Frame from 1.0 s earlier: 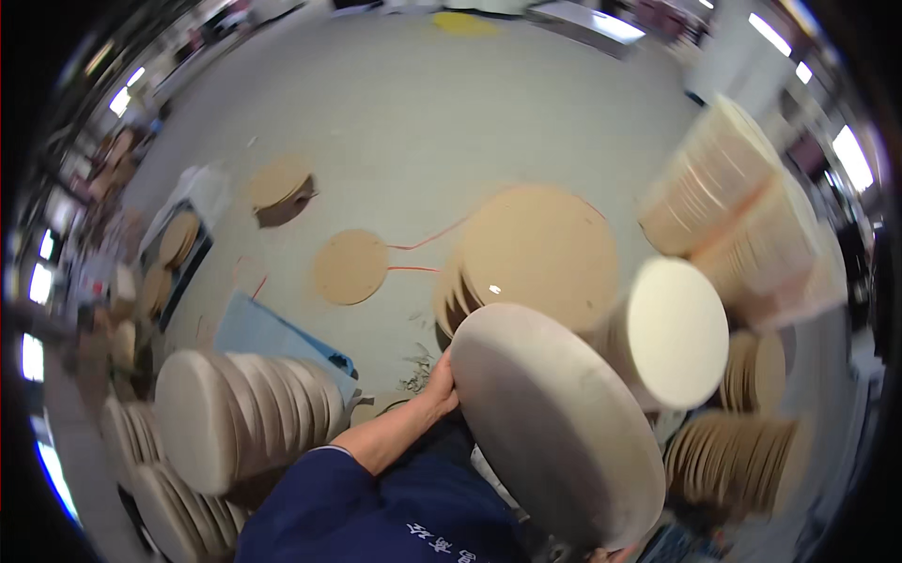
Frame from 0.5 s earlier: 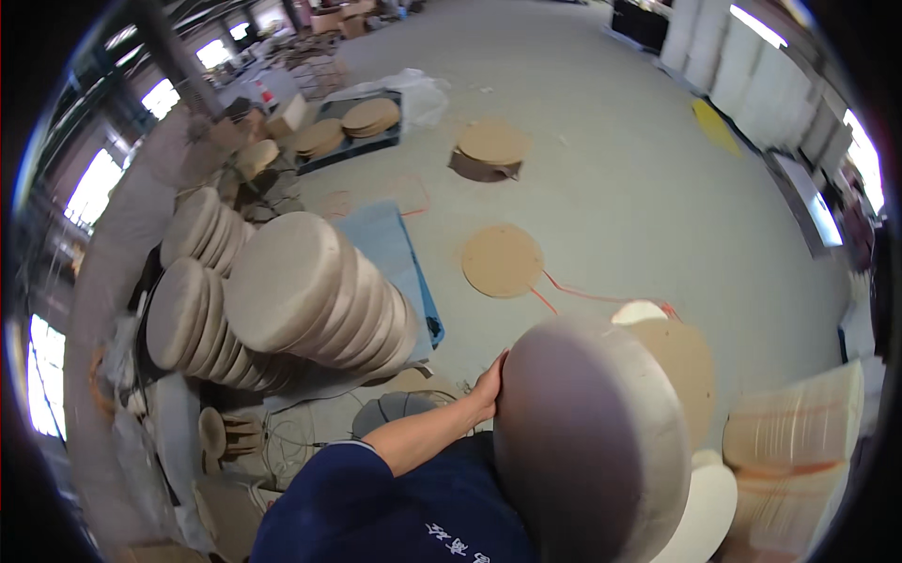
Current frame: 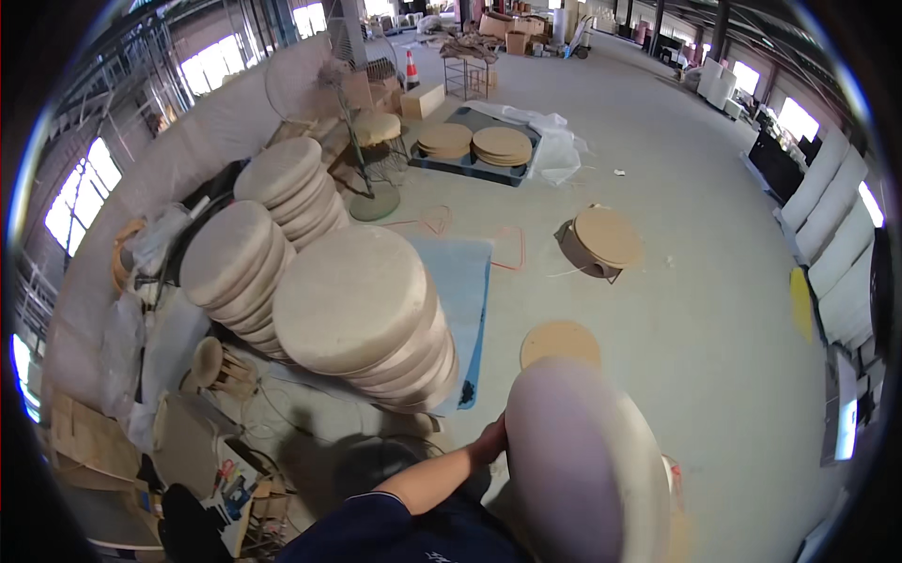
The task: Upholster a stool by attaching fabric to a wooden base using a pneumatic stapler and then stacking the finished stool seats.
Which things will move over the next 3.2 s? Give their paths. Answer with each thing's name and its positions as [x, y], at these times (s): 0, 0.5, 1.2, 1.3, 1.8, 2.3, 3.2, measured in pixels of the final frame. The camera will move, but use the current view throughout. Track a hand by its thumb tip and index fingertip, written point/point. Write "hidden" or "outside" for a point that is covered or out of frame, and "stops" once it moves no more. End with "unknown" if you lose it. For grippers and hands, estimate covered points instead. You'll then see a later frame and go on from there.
round beige upholstered stool seat: [584, 467] [639, 398] [574, 264] [550, 234] [458, 211] [407, 255] [399, 287]
left hand: [516, 413]/[523, 416] [473, 313]/[475, 315] [359, 264]/[342, 262] [357, 262]/[338, 260] [355, 267]/[336, 268] [351, 274]/[335, 282] [345, 271]/[327, 285]
right hand: outside/[659, 555] [665, 398]/[680, 396] [599, 263]/[612, 261] [576, 233]/[587, 232] [474, 203]/[484, 201] [421, 232]/[430, 239] [430, 261]/[436, 267]

